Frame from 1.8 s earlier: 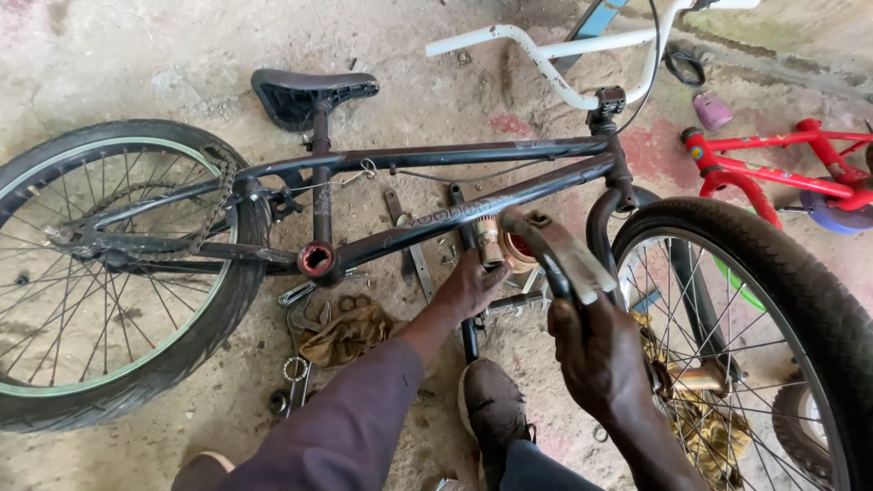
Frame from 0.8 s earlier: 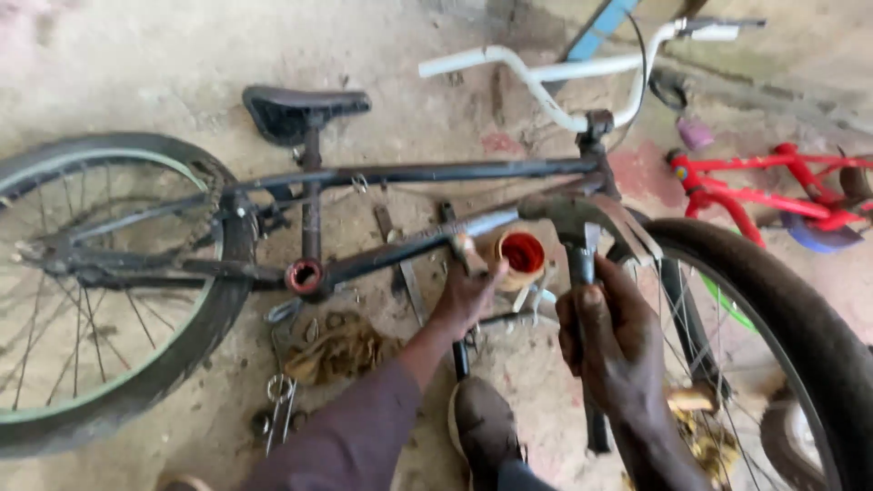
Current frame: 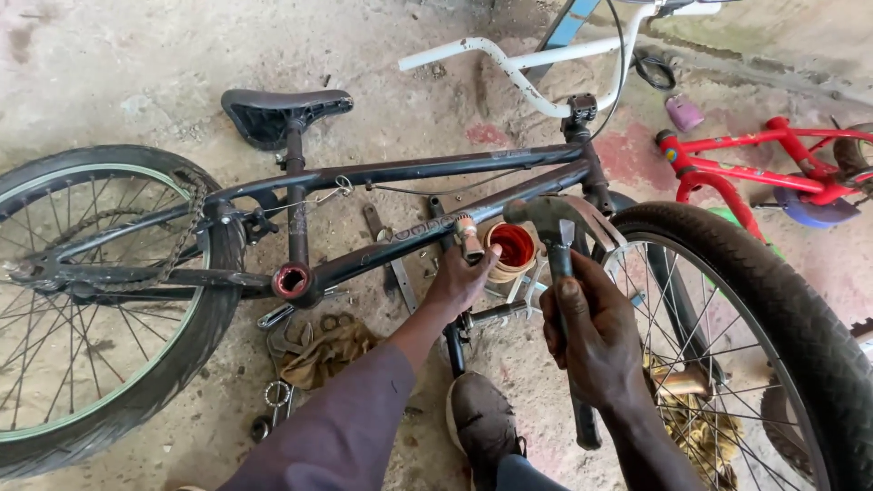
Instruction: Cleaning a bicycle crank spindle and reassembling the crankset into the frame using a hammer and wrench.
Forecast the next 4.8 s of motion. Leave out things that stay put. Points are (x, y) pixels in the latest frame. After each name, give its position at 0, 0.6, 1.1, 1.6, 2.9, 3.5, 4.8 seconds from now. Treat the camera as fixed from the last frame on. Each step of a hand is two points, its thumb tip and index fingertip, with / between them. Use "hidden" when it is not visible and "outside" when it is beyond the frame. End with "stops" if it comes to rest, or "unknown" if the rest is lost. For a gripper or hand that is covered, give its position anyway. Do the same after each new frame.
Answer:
claw hammer: (562, 270) (554, 273) (524, 282) (511, 268) (519, 275) (555, 302) (544, 366)
silver socket wrench: (469, 241) (471, 243) (470, 243) (468, 244) (474, 250) (463, 255) (434, 331)
left hand: (499, 248)/(481, 268) (494, 253)/(474, 267) (480, 255)/(474, 249) (488, 258)/(469, 261) (482, 281)/(491, 260) (492, 268)/(479, 276) (454, 330)/(447, 358)
right hand: (563, 284)/(552, 253) (558, 284)/(543, 254) (539, 279)/(527, 237) (531, 280)/(530, 218) (531, 290)/(531, 239) (547, 317)/(552, 284) (508, 312)/(505, 307)

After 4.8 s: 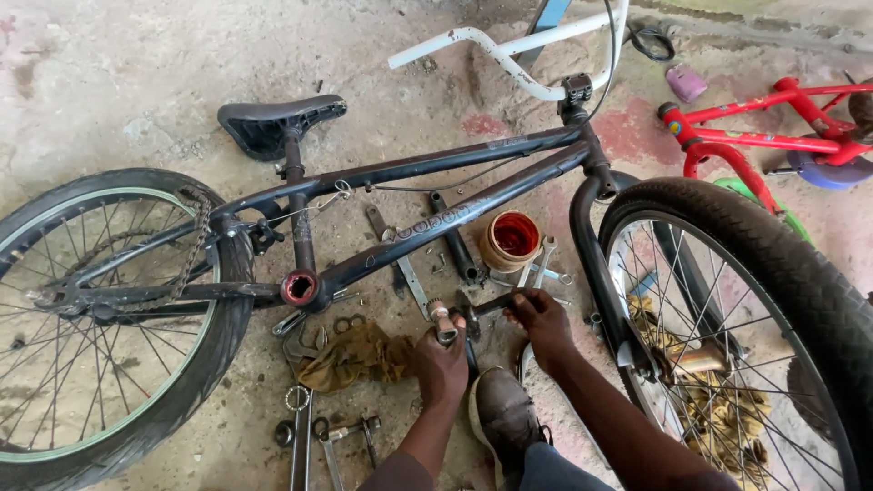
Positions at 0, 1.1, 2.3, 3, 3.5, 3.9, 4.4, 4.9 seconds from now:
claw hammer: (527, 360) (527, 360) (527, 360) (527, 360) (569, 370) (569, 373) (567, 365) (662, 370)
silver socket wrench: (443, 325) (407, 305) (410, 315) (408, 323) (423, 290) (448, 287) (491, 293) (488, 290)
black crank arm with sprocket and spindle: (471, 316) (483, 303) (485, 312) stops
left hand: (462, 322)/(458, 350) (416, 298)/(426, 316) (431, 307)/(427, 325) (424, 315)/(423, 332) (451, 297)/(447, 299) (471, 298)/(472, 303) (511, 302)/(503, 315) (506, 307)/(497, 317)
right hand: (516, 300)/(513, 296) (491, 327)/(505, 316) (493, 339)/(508, 325) (491, 352)/(498, 307) (564, 373)/(587, 363) (563, 382)/(579, 373) (567, 378)/(579, 378) (634, 387)/(619, 348)

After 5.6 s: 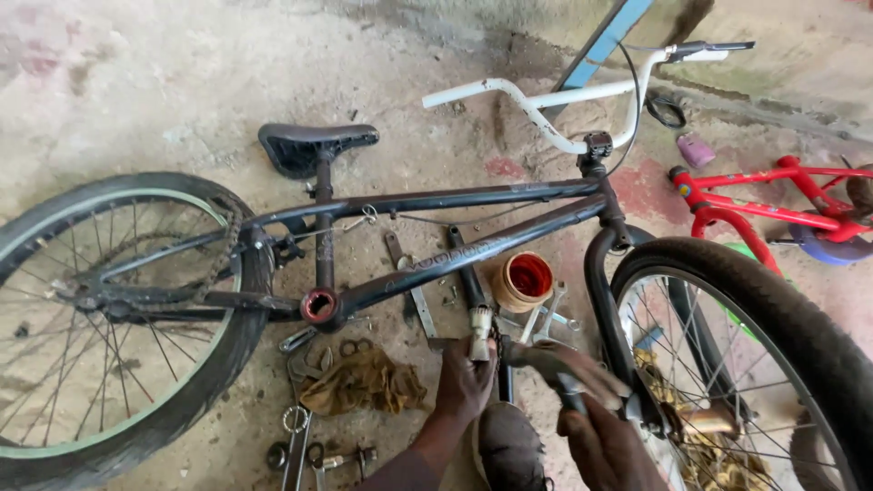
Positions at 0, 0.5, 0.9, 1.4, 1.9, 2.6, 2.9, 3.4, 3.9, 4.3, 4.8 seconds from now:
claw hammer: (573, 389) (615, 366) (612, 366) (588, 370) (609, 380) (592, 374) (590, 374) (563, 395) (558, 387) (663, 375) (540, 388)
silver socket wrench: (480, 336) (464, 321) (479, 330) (511, 336) (482, 343) (461, 324) (477, 329) (505, 330) (507, 326) (503, 332) (514, 329)
left hand: (494, 347)/(486, 360) (486, 329)/(487, 348) (502, 340)/(494, 352) (522, 358)/(517, 355) (495, 353)/(487, 361) (484, 332)/(477, 342) (500, 340)/(483, 340) (514, 353)/(508, 362) (513, 361)/(518, 347) (516, 346)/(514, 350) (516, 368)/(516, 353)
right hand: (570, 414)/(559, 434) (616, 381)/(585, 394) (605, 383)/(573, 397) (587, 393)/(571, 416) (605, 404)/(587, 421) (587, 392)/(569, 414) (585, 390)/(565, 416) (561, 412)/(530, 369) (553, 415)/(545, 374) (620, 379)/(609, 358) (553, 412)/(543, 407)

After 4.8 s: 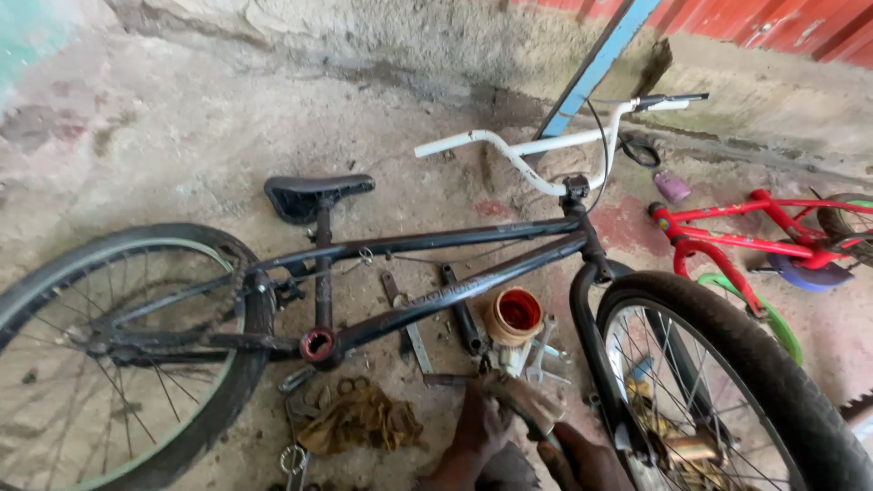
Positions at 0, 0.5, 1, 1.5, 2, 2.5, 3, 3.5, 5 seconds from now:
claw hammer: (535, 420) (558, 421) (609, 400) (595, 402) (548, 416) (555, 412) (555, 423) (545, 388) (545, 388)
silver socket wrench: (510, 363) (496, 353) (460, 363) (463, 358) (509, 355) (501, 350) (445, 423) (428, 449) (428, 449)
left hand: (512, 401)/(512, 387) (505, 391)/(505, 382) (478, 370)/(474, 384) (483, 365)/(486, 377) (513, 396)/(519, 377) (505, 384)/(504, 377) (457, 430)/(441, 430) (454, 378)/(456, 374) outside/(132, 401)
right hand: (549, 445)/(541, 441) (568, 462)/(572, 451) (601, 417)/(574, 427) (593, 419)/(569, 431) (552, 436)/(558, 463) (588, 432)/(578, 425) (554, 438)/(563, 434) (502, 394)/(507, 386) outside/(155, 326)

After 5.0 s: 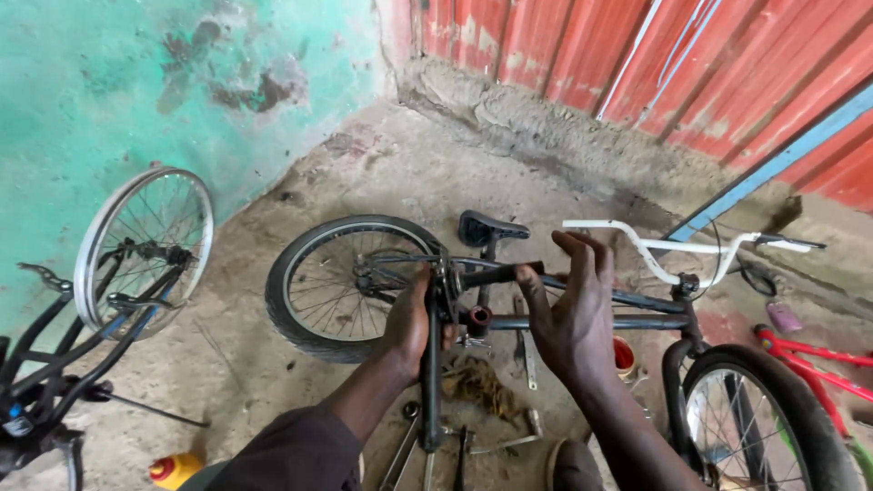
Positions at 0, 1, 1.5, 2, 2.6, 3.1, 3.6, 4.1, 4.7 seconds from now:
black crank arm with sprocket and spindle: (447, 289) (445, 327) (447, 332) (452, 324) (446, 332) (444, 312) (386, 303) (457, 323) (495, 312)
left hand: (426, 270)/(455, 291) (433, 275)/(449, 296) (425, 276)/(444, 293) (433, 279)/(453, 291) (428, 284)/(445, 304) (417, 277)/(447, 292) (346, 284)/(360, 274) (451, 313)/(470, 325) (479, 406)/(458, 399)
right hand: (515, 273)/(544, 244) (436, 360)/(469, 263) (439, 356)/(463, 268) (444, 334)/(461, 294) (451, 352)/(466, 320) (467, 325)/(473, 301) (415, 398)/(425, 382) (489, 361)/(500, 360) (530, 342)/(543, 332)

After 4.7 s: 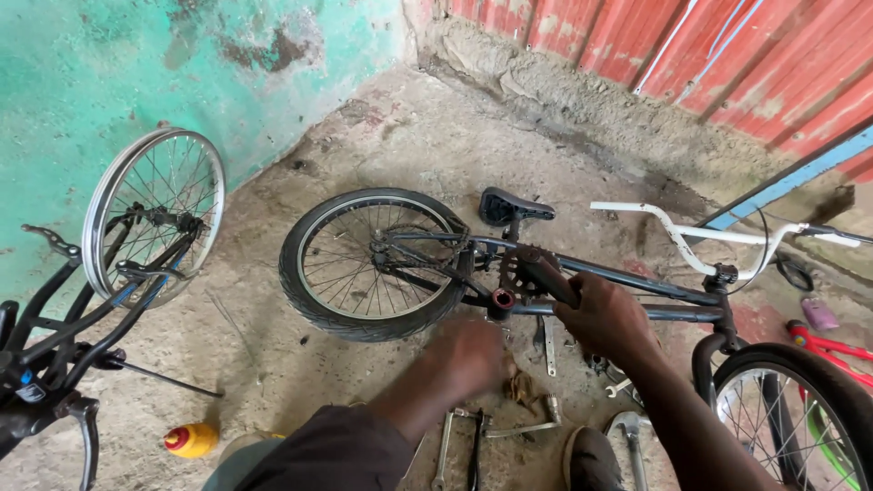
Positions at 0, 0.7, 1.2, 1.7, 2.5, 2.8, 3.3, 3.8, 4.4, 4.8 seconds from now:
black crank arm with sprocket and spindle: (532, 274) (499, 283) (549, 292) (570, 258) (532, 267) (527, 268) (556, 373) (498, 375) (514, 426) (520, 417)
left hand: (500, 372)/(478, 364) (508, 310)/(484, 249) (519, 438)/(506, 401) (503, 396)/(492, 375) (562, 471)/(557, 465) (547, 461)/(543, 457) (431, 312)/(425, 301) (433, 324)/(424, 308) (443, 278)/(444, 257) (447, 280)/(440, 256)
right hand: (556, 311)/(569, 301) (538, 319)/(537, 288) (582, 301)/(586, 286) (586, 282)/(582, 286) (541, 286)/(547, 283) (535, 287)/(544, 282) (562, 371)/(570, 384) (527, 388)/(514, 381) (544, 396)/(537, 390) (618, 328)/(618, 333)

